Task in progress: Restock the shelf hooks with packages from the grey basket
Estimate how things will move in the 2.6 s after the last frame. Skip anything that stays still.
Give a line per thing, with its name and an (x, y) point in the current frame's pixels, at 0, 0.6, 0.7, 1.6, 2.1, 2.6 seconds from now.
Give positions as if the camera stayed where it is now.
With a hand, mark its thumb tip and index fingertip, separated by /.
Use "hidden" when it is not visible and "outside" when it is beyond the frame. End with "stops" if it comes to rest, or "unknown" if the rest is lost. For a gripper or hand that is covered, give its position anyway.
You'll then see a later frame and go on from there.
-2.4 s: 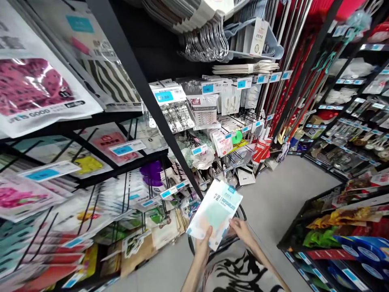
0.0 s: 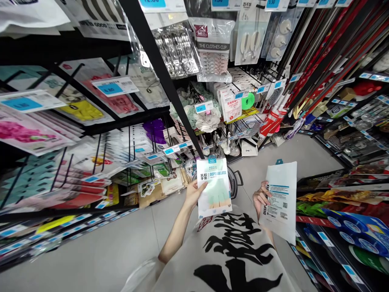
green disposable latex gloves pack: (213, 187) (213, 185) (216, 186) (220, 193) stops
green disposable latex gloves pack: (280, 201) (278, 198) (277, 197) (275, 196) stops
left hand: (208, 183)/(207, 179) (208, 181)/(207, 177) (210, 182)/(208, 178) (219, 193)/(219, 187) (219, 193)/(218, 187) (220, 197)/(220, 186)
right hand: (273, 189)/(270, 183) (273, 186)/(269, 181) (271, 186)/(268, 180) (268, 186)/(262, 180) stops

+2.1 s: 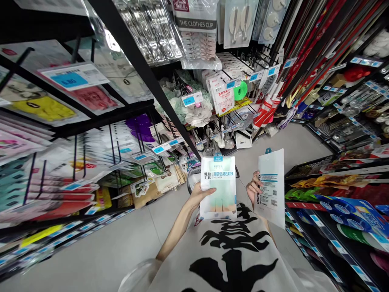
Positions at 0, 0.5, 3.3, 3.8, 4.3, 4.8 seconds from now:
green disposable latex gloves pack: (218, 187) (219, 189) (178, 189) (213, 186) (211, 178) (219, 184)
green disposable latex gloves pack: (271, 187) (271, 188) hidden hidden (254, 174) hidden
left hand: (216, 190)/(215, 184) (218, 194)/(216, 183) (193, 176)/(199, 184) (201, 177)/(199, 177) (203, 184)/(208, 180) (209, 182)/(213, 182)

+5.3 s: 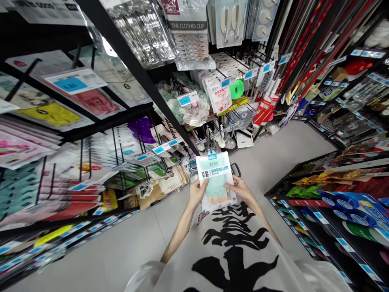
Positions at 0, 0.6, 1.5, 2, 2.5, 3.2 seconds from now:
green disposable latex gloves pack: (216, 181) (218, 179) (223, 172) (219, 182) (221, 180) (218, 178)
left hand: (208, 180)/(209, 178) (214, 182)/(213, 179) (219, 181)/(217, 183) (209, 179)/(210, 179) (216, 181)/(214, 178) (210, 175)/(209, 170)
right hand: (225, 185)/(225, 180) (225, 185)/(225, 178) (214, 193)/(217, 187) (231, 181)/(229, 179) (230, 181)/(230, 174) (237, 172)/(231, 171)

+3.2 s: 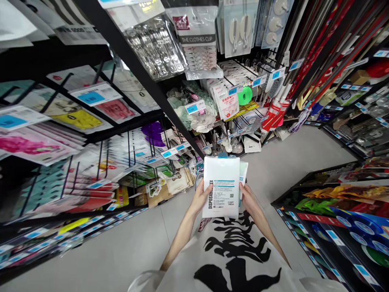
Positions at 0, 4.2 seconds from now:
green disposable latex gloves pack: (243, 180) (35, 225)
left hand: (212, 184)/(212, 178) outside
right hand: (240, 182)/(234, 181) (64, 218)/(82, 208)

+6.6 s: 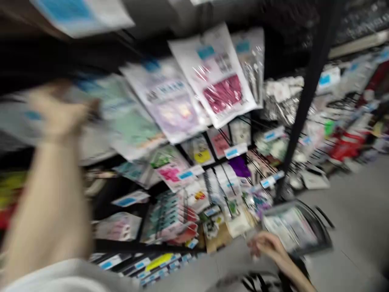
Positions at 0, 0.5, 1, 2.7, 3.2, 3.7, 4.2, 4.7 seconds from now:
white steamer paper pack: (283, 230) (283, 230) (283, 230) hidden hidden (281, 227) (284, 226) (290, 218)
right hand: (258, 242)/(253, 242) (354, 269)/(352, 264) (370, 280)/(372, 279) (301, 248)/(299, 249) (297, 243)/(295, 245) (298, 245)/(295, 247) stops

